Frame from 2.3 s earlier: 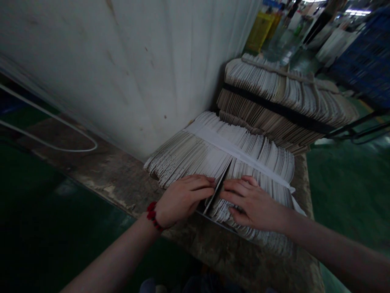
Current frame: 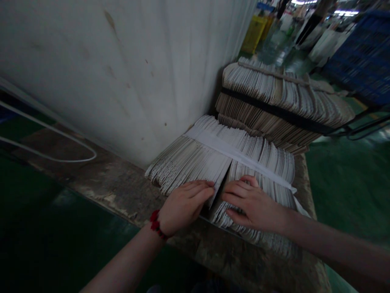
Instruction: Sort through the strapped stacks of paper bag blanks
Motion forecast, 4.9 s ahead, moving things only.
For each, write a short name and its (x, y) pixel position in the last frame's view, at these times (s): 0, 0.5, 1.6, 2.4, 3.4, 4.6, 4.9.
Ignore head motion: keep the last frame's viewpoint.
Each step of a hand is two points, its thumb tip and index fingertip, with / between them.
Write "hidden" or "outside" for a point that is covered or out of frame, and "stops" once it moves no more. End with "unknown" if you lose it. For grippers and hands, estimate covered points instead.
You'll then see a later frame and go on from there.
right hand: (228, 211)/(222, 202) (232, 209)/(221, 201) (231, 210)/(220, 199) (227, 207)/(217, 200) (231, 207)/(217, 200) (225, 211)/(215, 196) (217, 215)/(211, 201)

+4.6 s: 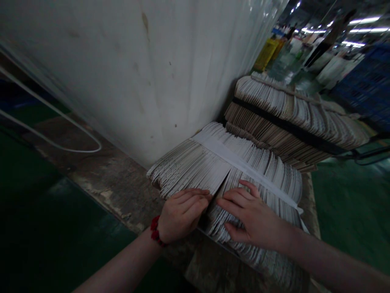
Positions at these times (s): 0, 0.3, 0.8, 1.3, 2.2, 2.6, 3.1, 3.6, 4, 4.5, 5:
left hand: (204, 206)/(211, 206) (204, 209)/(212, 205) (201, 209)/(208, 206) (202, 210)/(209, 205) (200, 209)/(207, 206) (201, 208)/(207, 206) (197, 208)/(203, 206) (197, 207)/(203, 206) (196, 207)/(203, 207) (196, 207)/(202, 208) (194, 207)/(199, 208)
right hand: (226, 224)/(216, 205) (216, 228)/(212, 210) (224, 234)/(215, 212) (225, 233)/(215, 212) (224, 233)/(214, 202) (225, 231)/(213, 202) (223, 231)/(211, 194) (224, 233)/(211, 198) (225, 233)/(212, 201) (218, 227)/(208, 199) (222, 220)/(207, 195)

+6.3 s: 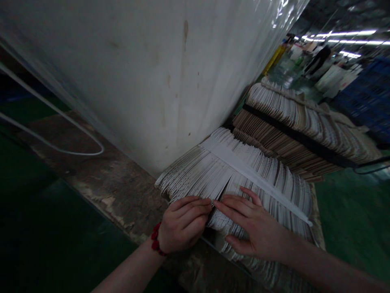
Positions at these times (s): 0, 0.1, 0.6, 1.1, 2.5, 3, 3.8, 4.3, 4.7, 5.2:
left hand: (205, 221)/(210, 220) (205, 220)/(210, 220) (204, 220)/(209, 220) (205, 220)/(209, 222) (196, 218)/(204, 216) (196, 218)/(204, 216) (196, 218)/(202, 216) (192, 217)/(201, 214) stops
right hand: (229, 237)/(217, 205) (230, 237)/(217, 206) (229, 236)/(217, 208) (231, 237)/(217, 208) (229, 228)/(214, 210) (227, 230)/(211, 199) (225, 229)/(211, 206) (228, 226)/(212, 207) (227, 226)/(210, 207) (214, 227)/(206, 205)

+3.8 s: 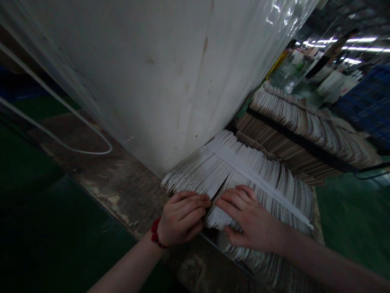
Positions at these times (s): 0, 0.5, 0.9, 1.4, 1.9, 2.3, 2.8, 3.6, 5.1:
left hand: (201, 217)/(207, 216) (198, 216)/(206, 213) (197, 215)/(205, 215) (197, 215)/(206, 215) (194, 212)/(206, 205) (195, 211)/(206, 206) (194, 211)/(206, 206) (194, 209)/(204, 205) (189, 205)/(199, 199)
right hand: (229, 229)/(216, 206) (232, 226)/(216, 207) (231, 226)/(215, 207) (218, 227)/(211, 205) (229, 225)/(213, 208) (228, 225)/(213, 207) (227, 226)/(213, 205) (216, 222)/(209, 208) (221, 226)/(208, 212)

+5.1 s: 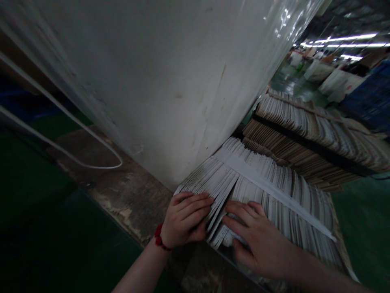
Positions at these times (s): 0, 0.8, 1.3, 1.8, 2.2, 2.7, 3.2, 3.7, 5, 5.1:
right hand: (238, 240)/(222, 225) (228, 243)/(217, 219) (224, 243)/(216, 221) (230, 245)/(218, 220) (232, 243)/(217, 221) (235, 243)/(219, 222) (229, 243)/(215, 212) (231, 243)/(217, 211) (213, 246)/(210, 223) (209, 251)/(210, 226)

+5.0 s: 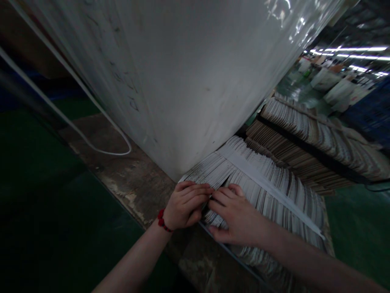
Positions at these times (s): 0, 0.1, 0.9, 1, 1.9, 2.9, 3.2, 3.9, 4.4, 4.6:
left hand: (200, 206)/(210, 201) (200, 206)/(210, 202) (194, 201)/(206, 200) (195, 201)/(206, 201) (197, 201)/(207, 200) (198, 202)/(207, 199) (197, 203)/(208, 200) (192, 201)/(202, 200) stops
right hand: (212, 231)/(210, 211) (208, 235)/(210, 214) (218, 236)/(212, 214) (219, 237)/(213, 215) (222, 231)/(212, 206) (217, 226)/(210, 209) (207, 230)/(207, 214) (215, 229)/(206, 205) stops

